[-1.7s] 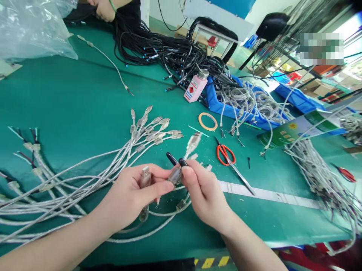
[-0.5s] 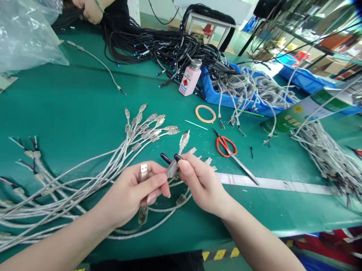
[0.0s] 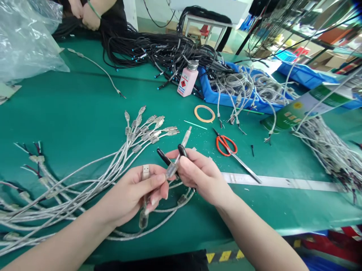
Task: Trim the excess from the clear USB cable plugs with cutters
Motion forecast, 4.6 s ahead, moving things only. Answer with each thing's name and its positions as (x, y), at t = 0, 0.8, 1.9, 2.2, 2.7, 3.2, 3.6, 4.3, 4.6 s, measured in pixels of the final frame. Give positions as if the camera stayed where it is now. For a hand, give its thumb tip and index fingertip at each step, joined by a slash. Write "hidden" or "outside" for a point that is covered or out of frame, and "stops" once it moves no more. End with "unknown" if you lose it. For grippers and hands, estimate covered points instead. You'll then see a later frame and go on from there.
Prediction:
black-handled cutters: (169, 161) (171, 159) (171, 162) (169, 164) (168, 161) (198, 151) (199, 145) stops
metal craft knife: (246, 166) (246, 166) (246, 166) (246, 166) (246, 166) (246, 166) (238, 157) (184, 167) (176, 173)
silver USB cable with clear plug: (172, 170) (172, 172) (178, 171) (177, 172) (174, 171) (165, 159) (163, 158) (159, 155) (162, 156)
silver USB cable with clear plug: (144, 219) (144, 215) (145, 217) (146, 216) (146, 216) (144, 212) (141, 214) (135, 215) (136, 212)
left hand: (169, 173)/(165, 187) (169, 174)/(168, 177) (172, 187)/(174, 179) (173, 189)/(172, 181) (172, 188)/(167, 182) (162, 172)/(161, 163) (161, 172)/(158, 167) (158, 169)/(156, 166) (157, 168)/(159, 162)
right hand: (179, 156)/(169, 162) (176, 165)/(172, 173) (179, 154)/(175, 162) (180, 156)/(174, 162) (180, 153)/(169, 154) (198, 140)/(194, 138) (231, 156)/(236, 157) (185, 168)/(174, 157) (174, 174)/(168, 168)

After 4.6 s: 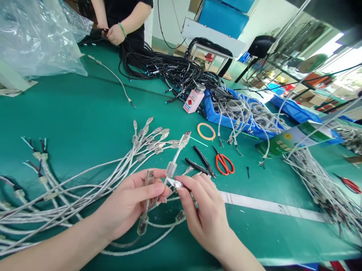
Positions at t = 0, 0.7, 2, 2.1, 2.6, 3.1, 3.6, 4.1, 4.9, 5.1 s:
metal craft knife: (184, 188) (181, 184) (177, 180) (176, 179) (176, 181) (182, 177) (206, 172) (208, 175) (178, 183) (180, 183)
silver USB cable with clear plug: (171, 169) (168, 167) (167, 167) (166, 167) (167, 167) (166, 167) (179, 180) (185, 186) (170, 170) (170, 169)
silver USB cable with clear plug: (143, 224) (143, 220) (141, 222) (141, 223) (140, 221) (142, 223) (148, 230) (152, 233) (146, 224) (147, 224)
left hand: (166, 181)/(167, 175) (166, 180)/(164, 172) (164, 181)/(162, 176) (164, 180)/(163, 176) (164, 180)/(162, 174) (164, 180)/(163, 174) (176, 193)/(175, 188) (182, 197)/(178, 199) (169, 183)/(167, 173) (170, 181)/(169, 171)
right hand: (180, 189)/(175, 182) (179, 186)/(175, 175) (177, 182)/(177, 172) (180, 181)/(179, 170) (178, 185)/(174, 172) (184, 180)/(180, 170) (190, 172)/(182, 171) (191, 176)/(191, 183) (180, 187)/(175, 172) (180, 185)/(178, 170)

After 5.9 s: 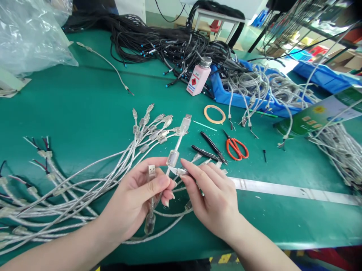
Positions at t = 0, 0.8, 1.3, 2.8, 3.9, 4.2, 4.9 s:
metal craft knife: (185, 174) (215, 167) (244, 178) (210, 159) (181, 177) (182, 174) (187, 176)
silver USB cable with clear plug: (173, 158) (197, 183) (214, 177) hidden (215, 173) (215, 173) hidden
silver USB cable with clear plug: (149, 224) (160, 230) (165, 228) (185, 183) (169, 160) stops
left hand: (172, 174)/(170, 161) (188, 197)/(189, 185) (192, 206)/(188, 185) (182, 204)/(184, 182) (168, 175)/(170, 166) (169, 175)/(169, 166) (170, 178)/(171, 171)
right hand: (185, 177)/(181, 161) (199, 167)/(190, 171) (225, 169)/(233, 190) (191, 161)/(181, 169) (179, 180)/(170, 170) (178, 177)/(175, 173) (180, 176)/(176, 168)

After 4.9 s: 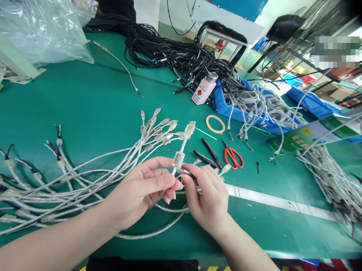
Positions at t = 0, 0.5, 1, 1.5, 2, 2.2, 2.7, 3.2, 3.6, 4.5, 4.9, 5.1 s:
metal craft knife: (191, 175) (197, 175) (204, 172) (212, 166) (199, 172) (202, 171) (199, 172) (205, 172) (218, 165) (192, 173) (188, 174) (188, 175)
silver USB cable with clear plug: (178, 160) (181, 171) (180, 169) outside outside outside outside outside (196, 194) (176, 161) stops
left hand: (180, 174)/(179, 168) (178, 179)/(185, 169) (178, 187)/(187, 178) (196, 258)/outside outside outside outside outside (189, 204)/(200, 214) (179, 173)/(183, 164) (179, 177)/(180, 170) (180, 177)/(181, 167)
right hand: (184, 175)/(181, 168) (198, 177)/(190, 164) (202, 167)/(191, 161) (188, 152)/(182, 156) (178, 154)/(179, 158) (178, 154)/(180, 158) (178, 155)/(180, 160) (180, 155)/(182, 159) (195, 152)/(191, 157) (193, 182)/(185, 169) (189, 184)/(182, 171) (189, 184)/(182, 172)

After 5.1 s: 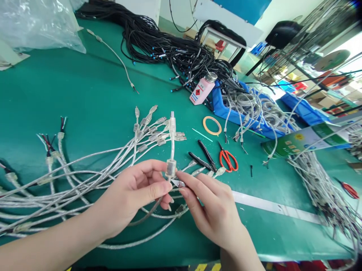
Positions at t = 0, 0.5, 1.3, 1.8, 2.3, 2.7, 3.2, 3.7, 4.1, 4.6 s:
black-handled cutters: (205, 157) (205, 157) (205, 157) (205, 157) (205, 157) (205, 157) (205, 157) (197, 155) (225, 147) (189, 176)
metal craft knife: (182, 184) (183, 183) (183, 187) (182, 184) (183, 183) (189, 183) (227, 172) (246, 184) stops
silver USB cable with clear plug: (171, 168) (171, 169) (173, 170) (174, 171) (174, 171) (172, 169) (166, 165) (161, 163) (167, 166) (172, 171)
left hand: (173, 182)/(175, 172) (171, 184)/(174, 173) (173, 185)/(175, 173) (173, 188)/(176, 175) (173, 186)/(177, 174) (172, 184)/(178, 175) (166, 166)/(177, 173) (161, 163)/(172, 173) (165, 170)/(179, 168) (172, 175)/(179, 175)
right hand: (182, 190)/(176, 176) (183, 190)/(177, 175) (183, 191)/(177, 176) (183, 191)/(178, 175) (182, 185)/(181, 171) (189, 186)/(184, 173) (221, 171)/(220, 168) (190, 156)/(189, 153) (232, 138)/(226, 133) (194, 164)/(179, 164)

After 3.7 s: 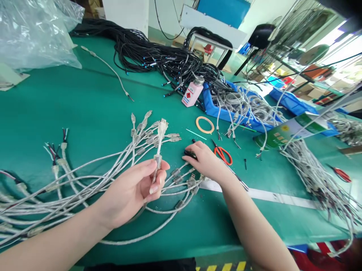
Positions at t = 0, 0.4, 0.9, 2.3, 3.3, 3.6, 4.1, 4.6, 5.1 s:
black-handled cutters: (192, 154) (213, 142) (184, 171) (184, 173) (185, 169) (184, 168) (181, 169) (170, 176) (173, 166)
silver USB cable with clear plug: (157, 161) (163, 163) (168, 167) (174, 179) (179, 177) (179, 178) (175, 177) (173, 178) (172, 179)
left hand: (158, 161)/(167, 169) (161, 168)/(173, 165) (167, 171)/(173, 170) (173, 181)/(177, 193) (146, 171)/(135, 169) (148, 177)/(140, 172) (176, 185)/(175, 177) (169, 184)/(169, 183) (171, 185)/(171, 186)
right hand: (185, 154)/(185, 152) (219, 134)/(214, 130) (186, 159)/(174, 161) (175, 174)/(170, 172) (182, 169)/(178, 173) (182, 168)/(176, 171) (181, 168)/(169, 167) (171, 183)/(165, 177) (174, 175)/(170, 175)

